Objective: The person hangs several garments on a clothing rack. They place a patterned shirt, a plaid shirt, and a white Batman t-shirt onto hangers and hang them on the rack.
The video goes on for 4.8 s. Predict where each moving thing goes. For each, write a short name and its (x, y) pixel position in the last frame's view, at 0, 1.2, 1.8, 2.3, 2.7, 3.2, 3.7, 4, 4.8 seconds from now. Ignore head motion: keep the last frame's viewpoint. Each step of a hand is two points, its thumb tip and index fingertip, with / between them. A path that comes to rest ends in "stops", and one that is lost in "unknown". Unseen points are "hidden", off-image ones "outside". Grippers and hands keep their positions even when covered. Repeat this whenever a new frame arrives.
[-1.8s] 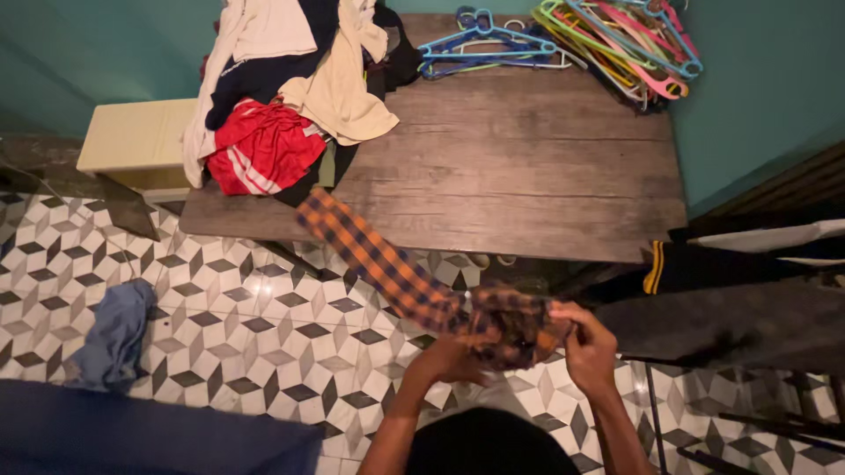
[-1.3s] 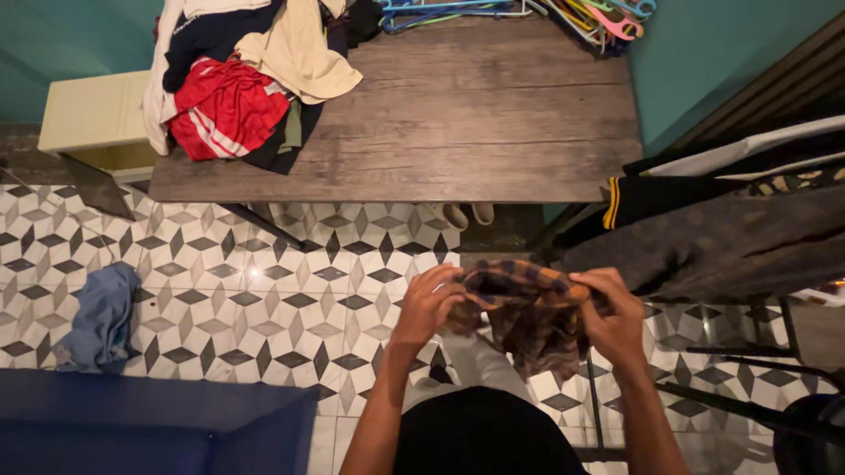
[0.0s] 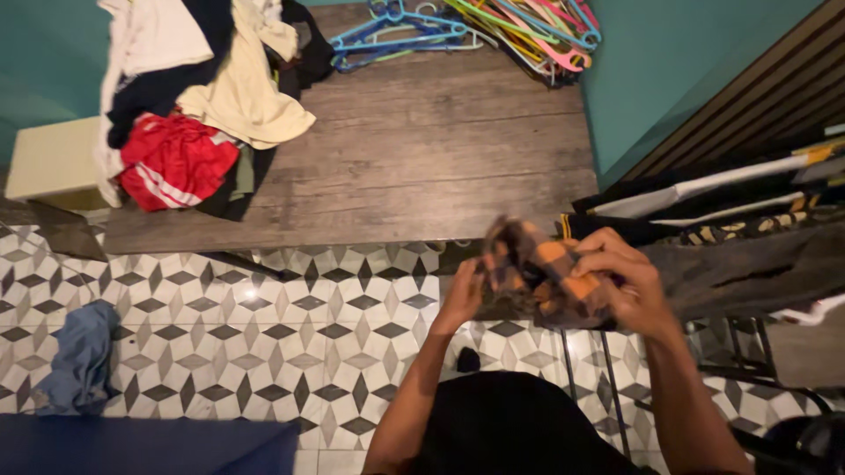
orange and navy plaid shirt: (544, 277) (534, 254) (441, 240) (422, 233) (479, 230) (496, 236) (502, 257) (468, 281) (483, 300)
left hand: (484, 277)/(486, 254) (403, 262)/(399, 243) (310, 234)/(312, 226) (274, 235)/(262, 232) (290, 235)/(281, 231) (263, 239)/(265, 217) (325, 310)/(309, 300) (298, 261)/(284, 281) (266, 305)/(256, 306)
right hand: (586, 279)/(578, 271) (631, 202)/(642, 200) (551, 189)/(549, 192) (572, 160)/(562, 156) (640, 144)/(646, 148) (698, 173)/(678, 182) (702, 195)/(692, 207) (632, 187)/(629, 212) (698, 283)/(677, 274)

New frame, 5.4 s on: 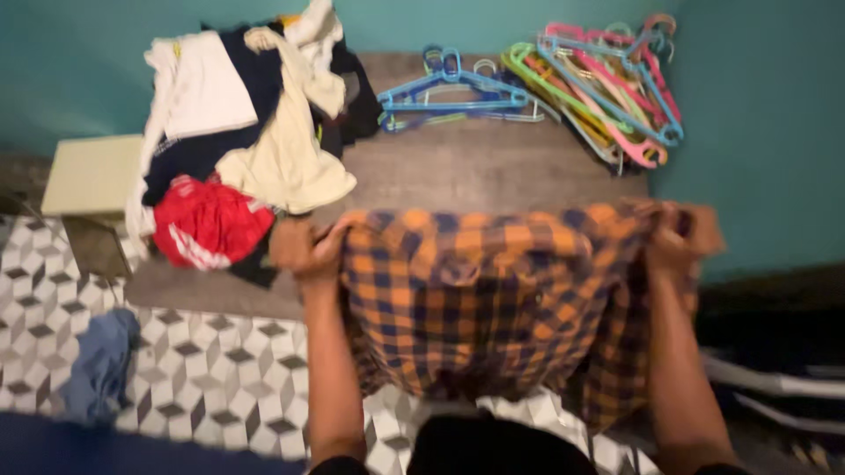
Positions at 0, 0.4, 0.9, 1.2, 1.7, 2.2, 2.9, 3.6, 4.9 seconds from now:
orange and navy plaid shirt: (495, 301) (460, 247) (464, 254) (466, 247) (469, 246) (467, 257) (469, 244) (471, 221) (473, 251)
light blue plastic hanger: (453, 87) (453, 87) (453, 87) (453, 87) (453, 87) (453, 87) (453, 87) (447, 98) (529, 127)
left hand: (347, 215)/(318, 234) (372, 241)/(354, 229) (343, 300)/(337, 306) (310, 260)/(293, 257) (450, 173)/(452, 150) (459, 193)/(457, 180) (451, 187)/(440, 174) (448, 181)/(424, 167) (437, 168)/(445, 161)
right hand: (659, 204)/(673, 204) (533, 235)/(548, 217) (572, 301)/(590, 303) (620, 277)/(651, 267) (491, 194)/(499, 165) (483, 190)/(490, 184) (487, 183)/(493, 185) (471, 125)/(472, 81) (559, 147)/(551, 102)

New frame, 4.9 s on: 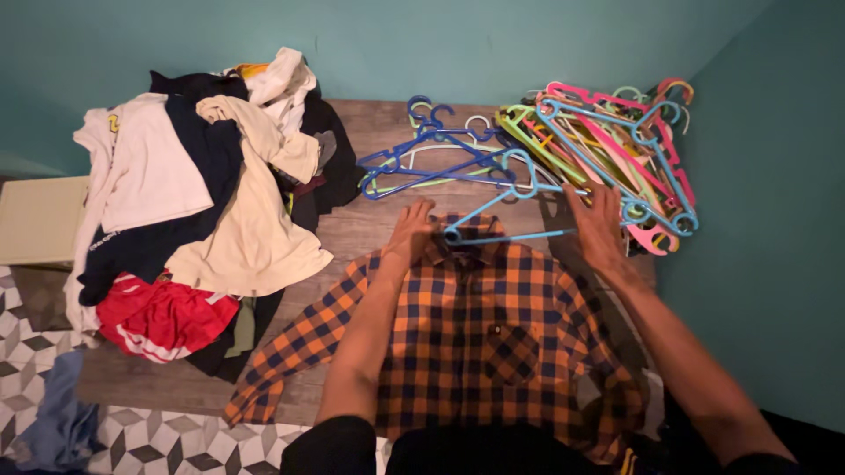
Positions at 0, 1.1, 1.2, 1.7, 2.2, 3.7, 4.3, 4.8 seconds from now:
orange and navy plaid shirt: (469, 336) (478, 344) (479, 346) (478, 342) (479, 350) (469, 349) stops
light blue plastic hanger: (539, 208) (479, 228) (480, 229) (484, 221) (485, 229) (449, 246) (453, 257) (433, 258)
left hand: (430, 236)/(440, 227) (480, 250)/(477, 215) (495, 262)/(489, 212) (491, 252)/(485, 202) (488, 256)/(490, 204) (495, 265)/(520, 238) (506, 267)/(518, 235) (489, 267)/(506, 241)
right hand: (573, 231)/(566, 184) (490, 256)/(487, 211) (492, 255)/(494, 208) (512, 273)/(500, 247) (510, 256)/(508, 249) (534, 249)/(532, 245) (531, 238)/(527, 235) (523, 228)/(522, 228)

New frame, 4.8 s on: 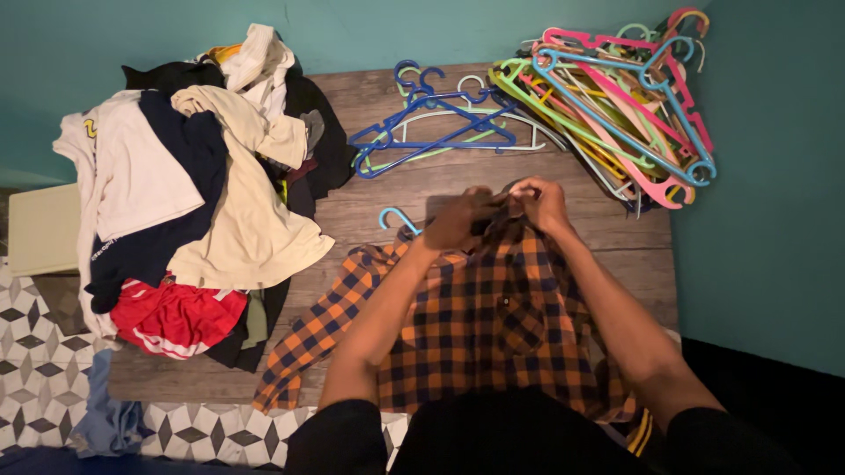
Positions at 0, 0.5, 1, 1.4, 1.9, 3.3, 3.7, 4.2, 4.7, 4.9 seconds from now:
orange and navy plaid shirt: (473, 319) (466, 318) (464, 314) (466, 315) (460, 314) (468, 345) (463, 357) (467, 349) (471, 343) (473, 340)
light blue plastic hanger: (422, 235) (442, 241) (455, 213) (451, 204) (458, 216) (465, 269) stops
left hand: (483, 238)/(499, 209) (416, 218)/(410, 202) (431, 179)/(427, 174) (434, 185)/(434, 177) (387, 224)/(386, 223) (273, 389)/(273, 394) (389, 330)/(375, 316) (458, 276)/(438, 255) (446, 226)/(446, 217) (459, 235)/(453, 222)
right hand: (517, 194)/(516, 193) (503, 215)/(498, 198) (495, 224)/(494, 204) (454, 197)/(458, 172) (453, 186)/(453, 179) (662, 357)/(667, 364) (546, 321)/(558, 297) (516, 321)/(560, 279) stops

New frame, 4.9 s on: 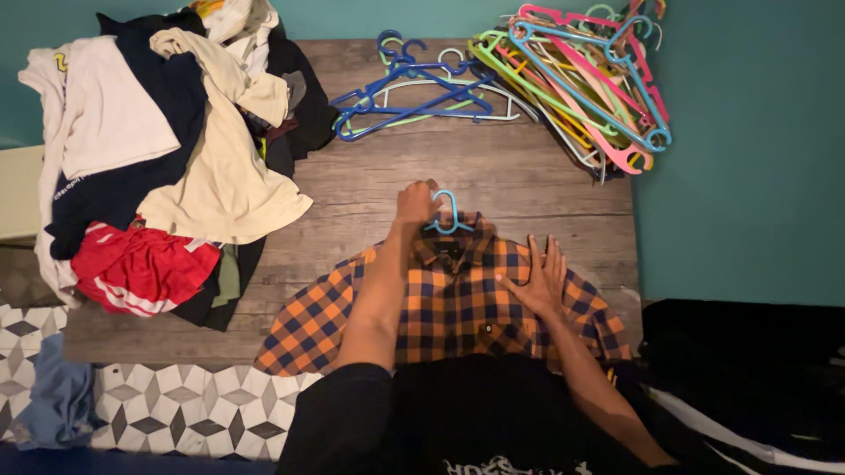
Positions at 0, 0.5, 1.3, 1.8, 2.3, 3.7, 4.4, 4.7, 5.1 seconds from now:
left hand: (439, 202)/(434, 190) (445, 195)/(442, 183) (444, 261)/(444, 255) (450, 256)/(448, 253) (445, 255)/(440, 251) (445, 257)/(442, 255) (450, 258)/(445, 255) (452, 243)/(449, 243) (453, 250)/(439, 242)
right hand: (496, 278)/(534, 235) (503, 270)/(525, 245) (453, 265)/(453, 258) (456, 263)/(455, 255) (452, 260)/(454, 253) (459, 261)/(451, 254) (460, 262)/(454, 253) (461, 266)/(458, 256) (450, 264)/(454, 252)

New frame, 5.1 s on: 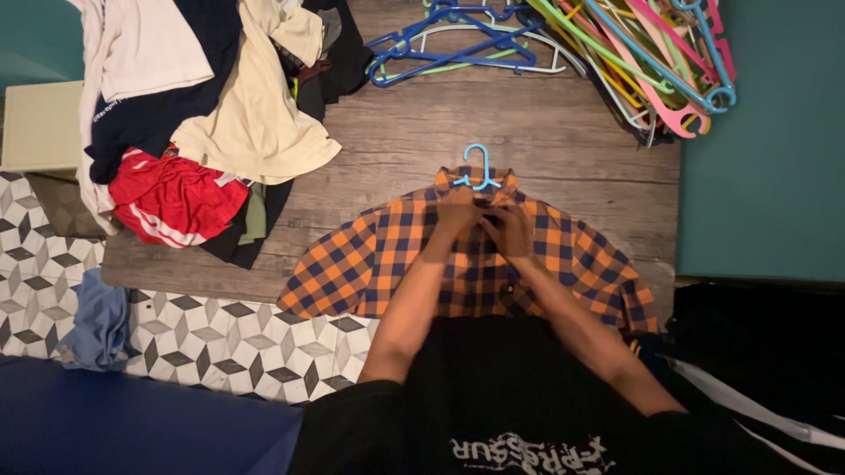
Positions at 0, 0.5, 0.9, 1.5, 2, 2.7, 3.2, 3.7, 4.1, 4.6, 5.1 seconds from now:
orange and navy plaid shirt: (475, 259) (474, 260) (477, 260) (478, 259) (475, 259) (477, 260) (471, 257) (470, 252) (463, 253) (440, 261) (398, 296)
light blue plastic hanger: (477, 186) (477, 186) (477, 186) (477, 186) (477, 186) (477, 186) (477, 186) (473, 182) (467, 178) (446, 173) (351, 236)
left hand: (484, 208)/(470, 200) (478, 207)/(471, 194) (467, 213)/(463, 195) (463, 207)/(463, 194) (449, 207)/(459, 186) (466, 229)/(458, 220) (453, 187)/(436, 166) (453, 207)/(429, 171) (443, 206)/(423, 173) (405, 188)/(393, 177) (306, 251)/(288, 238)
right hand: (482, 220)/(486, 209) (484, 233)/(482, 213) (491, 228)/(495, 210) (509, 216)/(507, 192) (506, 217)/(504, 197) (505, 194)/(507, 197) (512, 192)/(517, 191) (483, 188)/(491, 165) (480, 175)/(485, 159) (478, 178)/(487, 126) (564, 267)/(565, 263)

